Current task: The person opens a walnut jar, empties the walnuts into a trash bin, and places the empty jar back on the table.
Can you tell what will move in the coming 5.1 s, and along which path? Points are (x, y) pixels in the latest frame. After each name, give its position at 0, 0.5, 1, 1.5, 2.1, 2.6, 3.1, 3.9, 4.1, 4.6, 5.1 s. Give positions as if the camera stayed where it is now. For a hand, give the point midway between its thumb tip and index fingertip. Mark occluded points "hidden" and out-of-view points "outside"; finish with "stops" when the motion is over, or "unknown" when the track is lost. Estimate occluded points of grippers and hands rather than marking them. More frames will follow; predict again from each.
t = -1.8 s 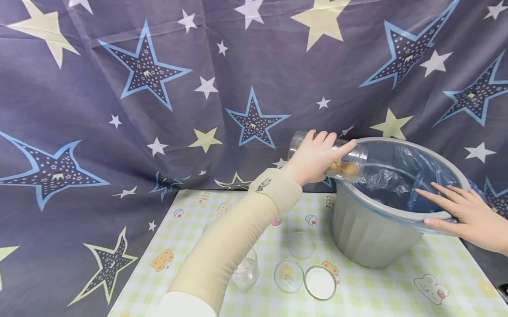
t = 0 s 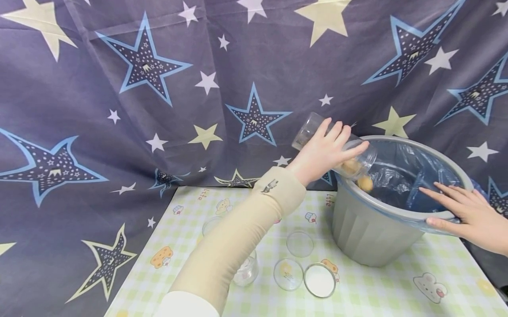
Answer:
tall clear plastic jar: (334, 147) (329, 147) (320, 152) (305, 153) (302, 162) (293, 176) (279, 183) (273, 193) (272, 199) (269, 206) (268, 212)
left hand: (342, 147) (336, 147) (325, 150) (308, 155) (296, 165) (285, 178) (270, 183) (265, 183) (265, 186) (262, 196) (261, 204)

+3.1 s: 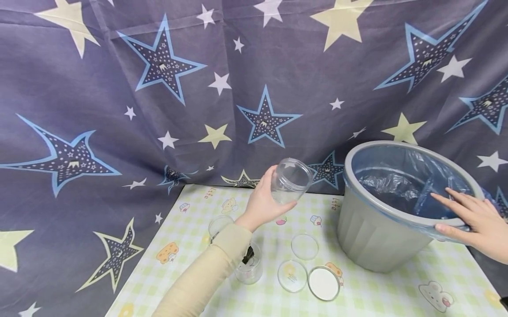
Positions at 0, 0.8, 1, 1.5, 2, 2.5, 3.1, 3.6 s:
tall clear plastic jar: (288, 184) (281, 194) (279, 200) (276, 207) (275, 213) (273, 213) (270, 214) (269, 214)
left hand: (279, 183) (273, 184) (273, 187) (270, 197) (268, 205) (266, 206) (263, 209) (261, 212)

